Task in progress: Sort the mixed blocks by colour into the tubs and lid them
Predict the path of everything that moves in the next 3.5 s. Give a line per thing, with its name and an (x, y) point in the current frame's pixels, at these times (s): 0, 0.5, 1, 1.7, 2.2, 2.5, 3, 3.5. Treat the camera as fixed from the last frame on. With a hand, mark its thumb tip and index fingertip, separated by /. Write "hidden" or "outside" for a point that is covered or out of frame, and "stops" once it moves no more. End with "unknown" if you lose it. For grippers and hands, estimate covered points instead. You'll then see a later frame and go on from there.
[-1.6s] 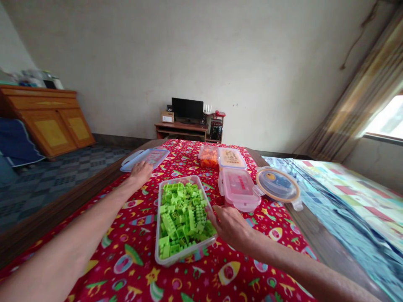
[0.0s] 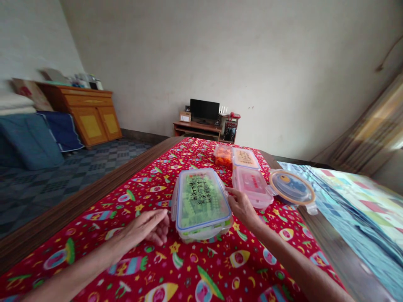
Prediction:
left hand: (171, 213)/(167, 227) (183, 195)/(181, 195) (183, 200)/(183, 198) (185, 198)/(182, 196) (182, 199)/(180, 191) unknown
right hand: (228, 198)/(221, 190) (228, 198)/(220, 197) (230, 203)/(224, 205) (221, 202)/(210, 197) (218, 198)/(212, 187) (218, 197)/(212, 187) (219, 198)/(213, 185) (219, 202)/(219, 193)

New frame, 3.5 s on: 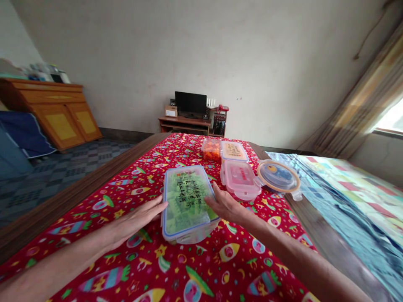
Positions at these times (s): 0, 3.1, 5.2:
clear rectangular tub of green blocks: (189, 208) (257, 154) (257, 154)
blue-rimmed rectangular lid with black writing: (188, 198) (257, 151) (257, 151)
round clear lid with orange rim: (278, 176) (278, 176) (276, 168)
left hand: (165, 204)/(164, 195) (242, 173)/(247, 170) (257, 170)/(267, 164)
right hand: (206, 199)/(206, 189) (286, 166)/(286, 167) (285, 167)/(280, 166)

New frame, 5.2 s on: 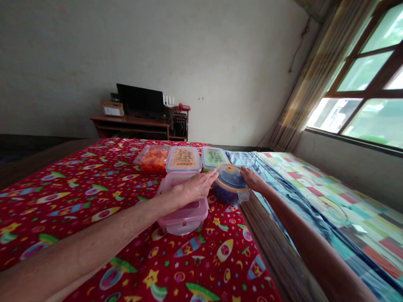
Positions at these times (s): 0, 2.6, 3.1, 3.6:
left hand: (208, 184)/(220, 174) (170, 231)/(162, 190) unknown
right hand: (241, 173)/(237, 172) (245, 170)/(243, 165) (213, 156)/(214, 155) unknown

